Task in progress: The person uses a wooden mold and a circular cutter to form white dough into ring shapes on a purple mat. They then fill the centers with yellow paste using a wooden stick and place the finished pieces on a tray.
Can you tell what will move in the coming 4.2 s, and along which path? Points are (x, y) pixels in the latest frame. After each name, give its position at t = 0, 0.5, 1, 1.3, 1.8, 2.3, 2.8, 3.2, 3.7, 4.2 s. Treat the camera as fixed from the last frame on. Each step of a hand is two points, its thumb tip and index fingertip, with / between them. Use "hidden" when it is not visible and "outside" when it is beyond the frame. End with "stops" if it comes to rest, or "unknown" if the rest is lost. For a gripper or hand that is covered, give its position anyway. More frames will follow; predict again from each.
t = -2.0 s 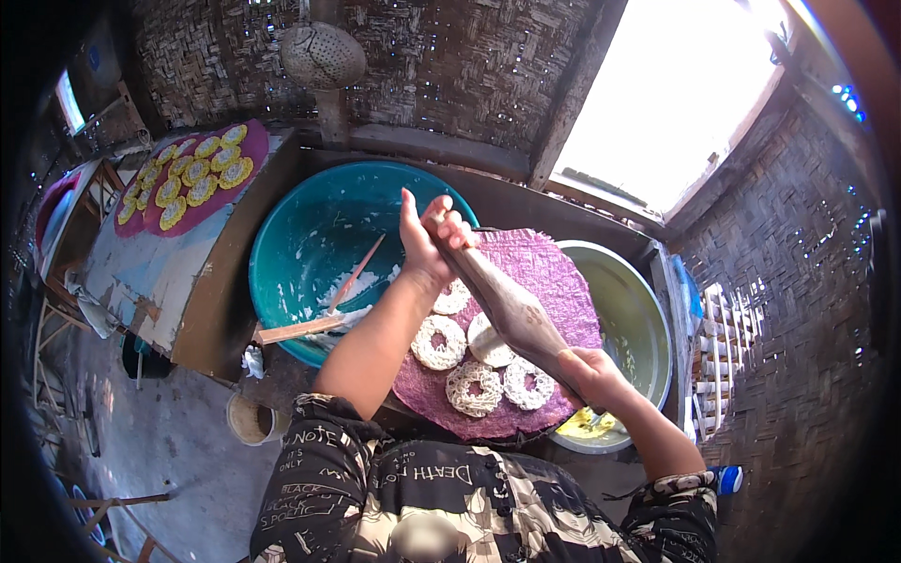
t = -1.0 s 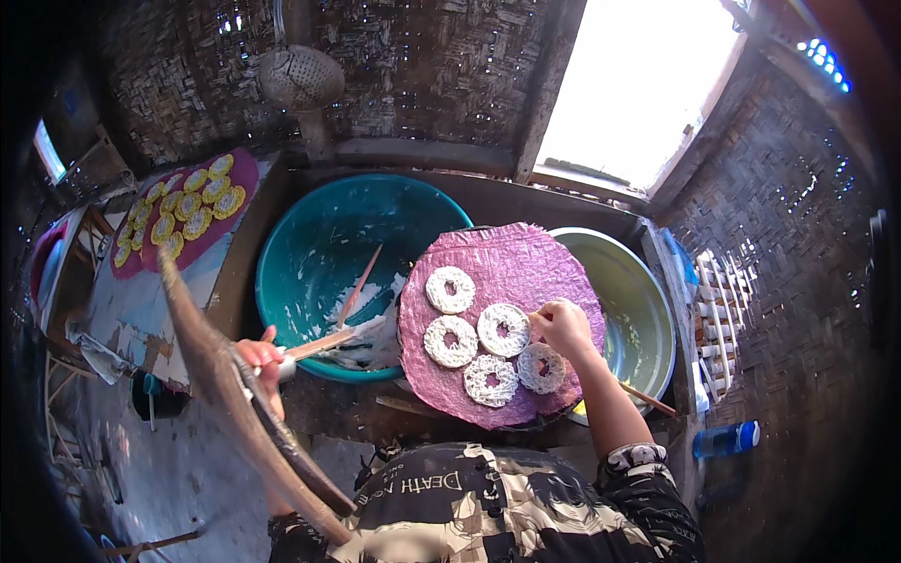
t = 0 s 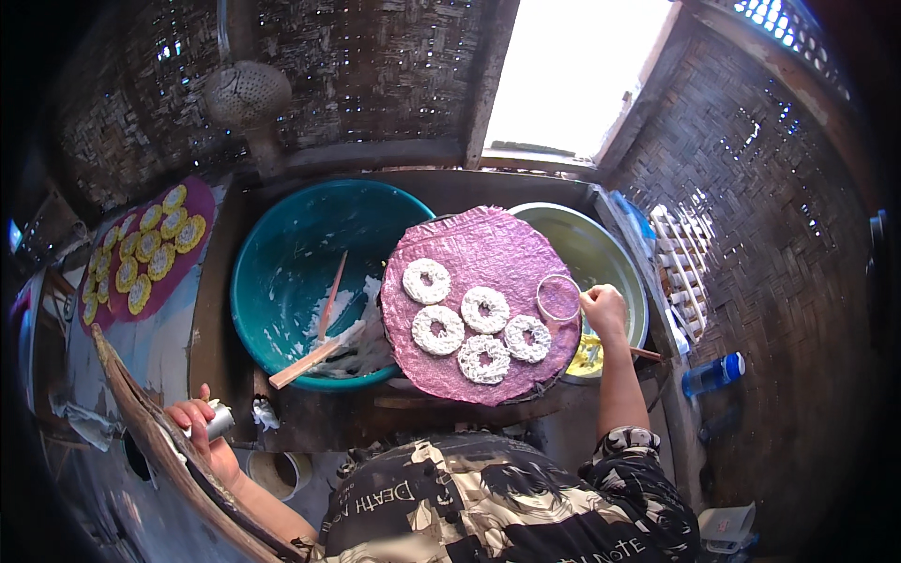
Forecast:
wooden press plunger with dough-coated peg: (162, 448) (162, 414) (174, 393) (164, 384) (168, 377) (171, 376) (211, 365) (192, 361) (382, 187) (181, 353)
wooden press mold with metal cylinder: (204, 429) (205, 404) (217, 388) (210, 386) (211, 379) (210, 378) (244, 382) (302, 224) (166, 345) (125, 415)
white dough ring: (483, 359) (483, 359) (483, 359) (485, 359) (486, 366) (479, 359) (346, 330) hidden hidden hidden
left hand: (199, 420)/(185, 420) (206, 389)/(190, 392) (224, 375)/(207, 374) (220, 375)/(203, 373) (218, 370)/(202, 368) (218, 366)/(203, 365) (246, 360)/(244, 350) (315, 322)/(301, 296) (193, 346)/(195, 305) (117, 421)/(119, 396)
right hand: (582, 297)/(587, 302) (579, 309)/(588, 314) (486, 365)/(507, 345) (477, 372)/(496, 354) (488, 385)/(509, 368) (479, 369)/(476, 355) (351, 349)/(339, 319) (233, 334)/(190, 302) (471, 107)/(509, 65) (289, 358)/(313, 360)

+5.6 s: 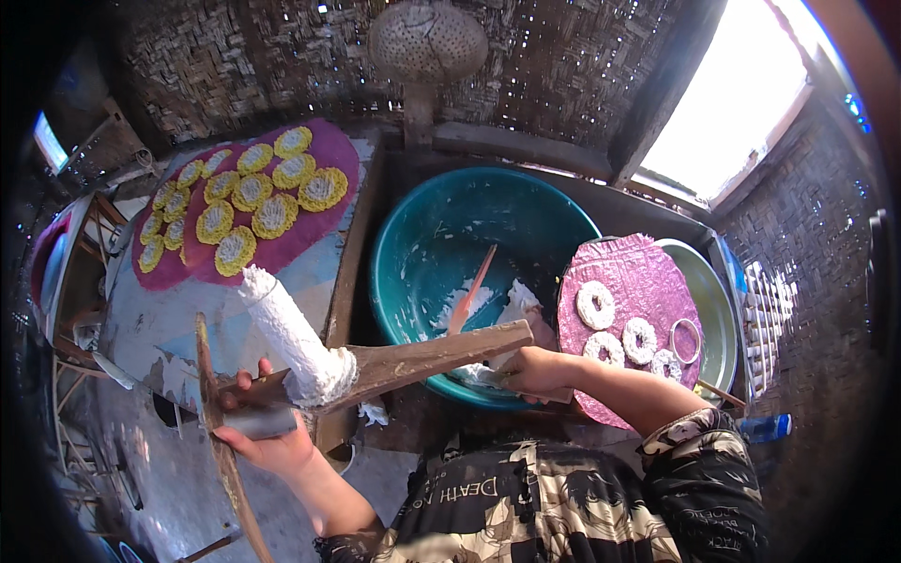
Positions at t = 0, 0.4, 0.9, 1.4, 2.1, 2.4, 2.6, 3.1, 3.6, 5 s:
wooden press plunger with dough-coated peg: (327, 377) (299, 419) hidden hidden hidden hidden (490, 453) (526, 382) (517, 362) (695, 329)
wooden press mold with metal cylinder: (237, 422) (195, 478) (434, 390) (478, 354) (483, 350) (482, 346) (469, 348) (449, 297) (452, 292) (548, 353)
flat wooden spatula: (507, 380) (527, 343) (577, 373) (686, 379) (638, 352) (703, 333) (653, 387) (590, 305) (577, 262) hidden
left hand: (215, 440)/(230, 403) (217, 489)/(198, 448) (460, 408)/(445, 348) (491, 374)/(478, 322) (508, 371)/(474, 315) (508, 372)/(487, 317) (495, 380)/(481, 322) (522, 307)/(485, 231) (499, 306)/(471, 239) (563, 394)/(573, 326)
right hand: (503, 383)/(507, 387) (555, 363)/(535, 345) (633, 394)/(607, 359) (598, 423)/(601, 397) (693, 364)/(696, 326) (626, 402)/(627, 387) (697, 376)/(705, 365) (638, 327)/(637, 320) (625, 325)/(638, 300) (678, 394)/(696, 289)

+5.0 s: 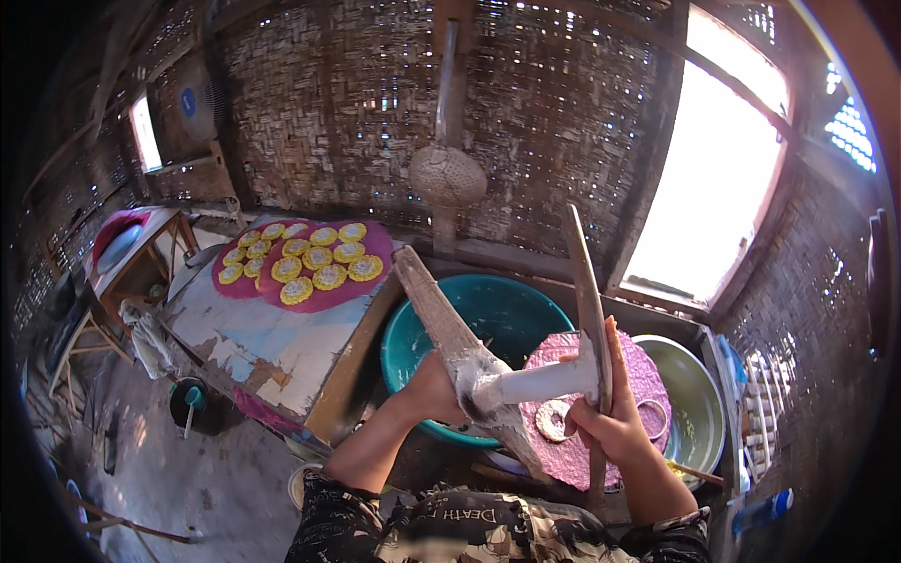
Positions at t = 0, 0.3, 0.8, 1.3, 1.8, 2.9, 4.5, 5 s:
wooden press plunger with dough-coated peg: (591, 363) (537, 364) (475, 428) (330, 410) (358, 427) (677, 394) (628, 435) (593, 372)
wooden press mold with metal cylinder: (479, 380) (489, 395) (449, 443) (381, 423) (410, 442) (615, 440) (597, 444) (564, 363)
circular ring cutter: (652, 418) (652, 418) (652, 418) (642, 425) (573, 464) (586, 451) stops
left hand: (491, 417)/(499, 363) (499, 429)/(507, 382) (472, 454)/(471, 410) (394, 396)/(397, 416) (416, 424)/(416, 411) (595, 337)/(637, 266) (522, 346)/(551, 361) (589, 398)/(583, 361)
right hand: (573, 413)/(598, 336) (554, 464)/(564, 409) (559, 469)/(585, 394) (659, 417)/(663, 416) (600, 444)/(603, 445) (715, 475)/(624, 483) (666, 476)/(639, 471) (630, 432)/(611, 409)

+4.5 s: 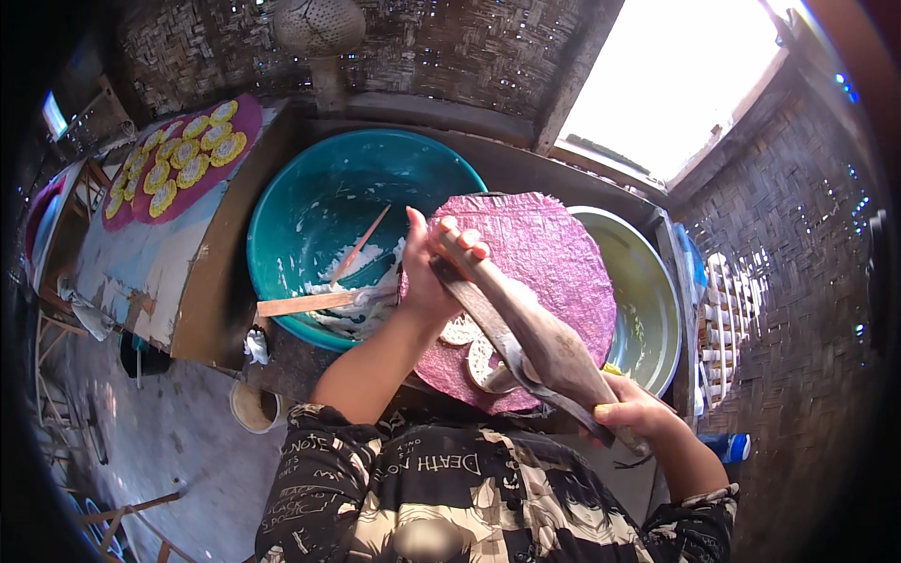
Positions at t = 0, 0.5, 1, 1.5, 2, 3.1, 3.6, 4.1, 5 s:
wooden press plunger with dough-coated peg: (552, 345) (500, 249) (309, 248) (306, 250) (331, 248) (558, 196) (542, 210) (556, 220) (434, 184)
wooden press mold with metal cylinder: (507, 355) (457, 234) (354, 283) (354, 285) (374, 285) (530, 219) (516, 228) (531, 244) (412, 207)
circular ring cutter: (490, 369) (490, 369) (490, 358) (496, 353) (506, 248) stops
left hand: (403, 210)/(440, 231) (500, 283)/(493, 230) (406, 272)/(401, 222) (400, 275)/(396, 231) (402, 277)/(398, 238) (424, 96)/(486, 81) (409, 118)/(460, 104) (427, 133)/(470, 128) (439, 173)/(438, 162)
right hand: (602, 417)/(570, 389) (549, 350)/(527, 305) (520, 334)/(523, 335) (531, 313)/(533, 315) (534, 238)/(537, 240) (604, 231)/(575, 274) (578, 237)/(572, 279) (593, 239)/(597, 277) (527, 218)/(526, 219)

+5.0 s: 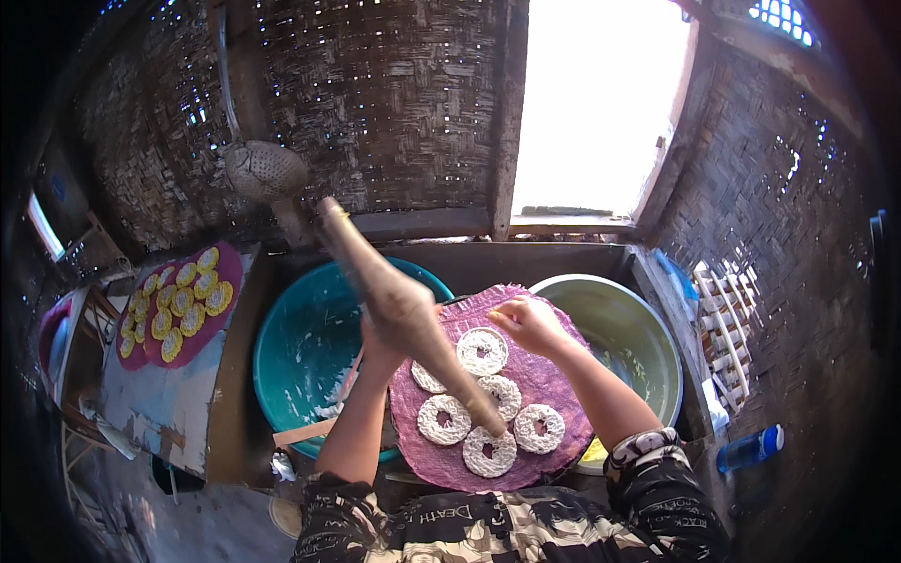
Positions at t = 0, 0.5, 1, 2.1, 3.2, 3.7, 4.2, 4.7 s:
wooden press plunger with dough-coated peg: (401, 310) (274, 407) (273, 408) (284, 432) (330, 404) (208, 442) (218, 432) (215, 437)
wooden press mold with metal cylinder: (387, 335) (313, 418) (313, 419) hidden (178, 472) (141, 462) (150, 448) (150, 447)
circular ring cutter: (481, 352) (481, 351) (481, 348) (569, 388) stops
flat wooden spatula: (306, 432) (306, 432) (306, 432) (306, 432) (306, 432) (353, 413) (422, 427) (439, 436)
left hand: (402, 300)/(401, 287) (320, 384)/(304, 383) (317, 389)/(300, 389) (337, 402)/(313, 387) (224, 504)/(199, 456) (140, 462)/(142, 445) (148, 449)/(158, 439) (146, 447)/(156, 438)
right hand: (491, 319)/(493, 318) (501, 344)/(510, 338) (501, 332)/(506, 333) (567, 353)/(583, 334) (448, 403)/(504, 374) (344, 435)/(354, 431) (420, 449)/(428, 448) (405, 447)/(412, 445)

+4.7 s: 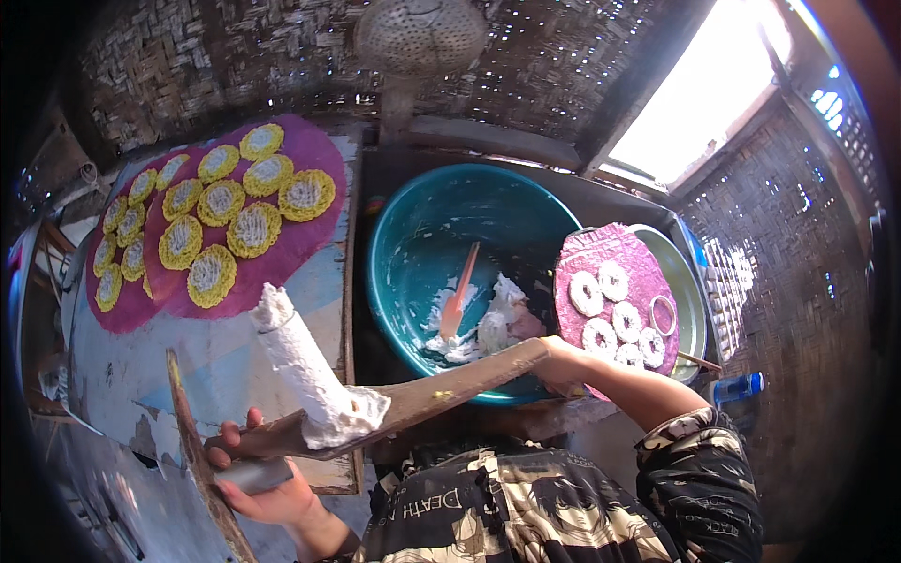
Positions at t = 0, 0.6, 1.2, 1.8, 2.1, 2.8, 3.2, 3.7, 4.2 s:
wooden press plunger with dough-coated peg: (342, 419) (334, 451) (416, 449) (484, 441) (482, 421) (508, 420) (563, 353) (535, 354) (520, 356)
wooden press mold with metal cylinder: (222, 479) (197, 528) (502, 404) (445, 354) (493, 338) (466, 329) (512, 264) (456, 224) (394, 214)
flat wooden spatula: (542, 359) (577, 353) (626, 380) (750, 353) (689, 347) (758, 349) (649, 304) (662, 369) (631, 375)
left hand: (217, 484)/(225, 457) (237, 517)/(204, 489) (511, 413)/(506, 357) (499, 376)/(482, 324) (509, 359)/(492, 308) (524, 358)/(507, 287) (555, 255)/(533, 192) (506, 249)/(497, 208) (444, 240)/(415, 202)
right hand: (529, 373)/(528, 371) (605, 368)/(581, 362) (659, 367)/(634, 353) (729, 346)/(749, 322) (691, 337)/(686, 311) (735, 317)/(746, 307) (646, 310)/(652, 304) (653, 337)/(664, 323) (636, 350)/(636, 332)

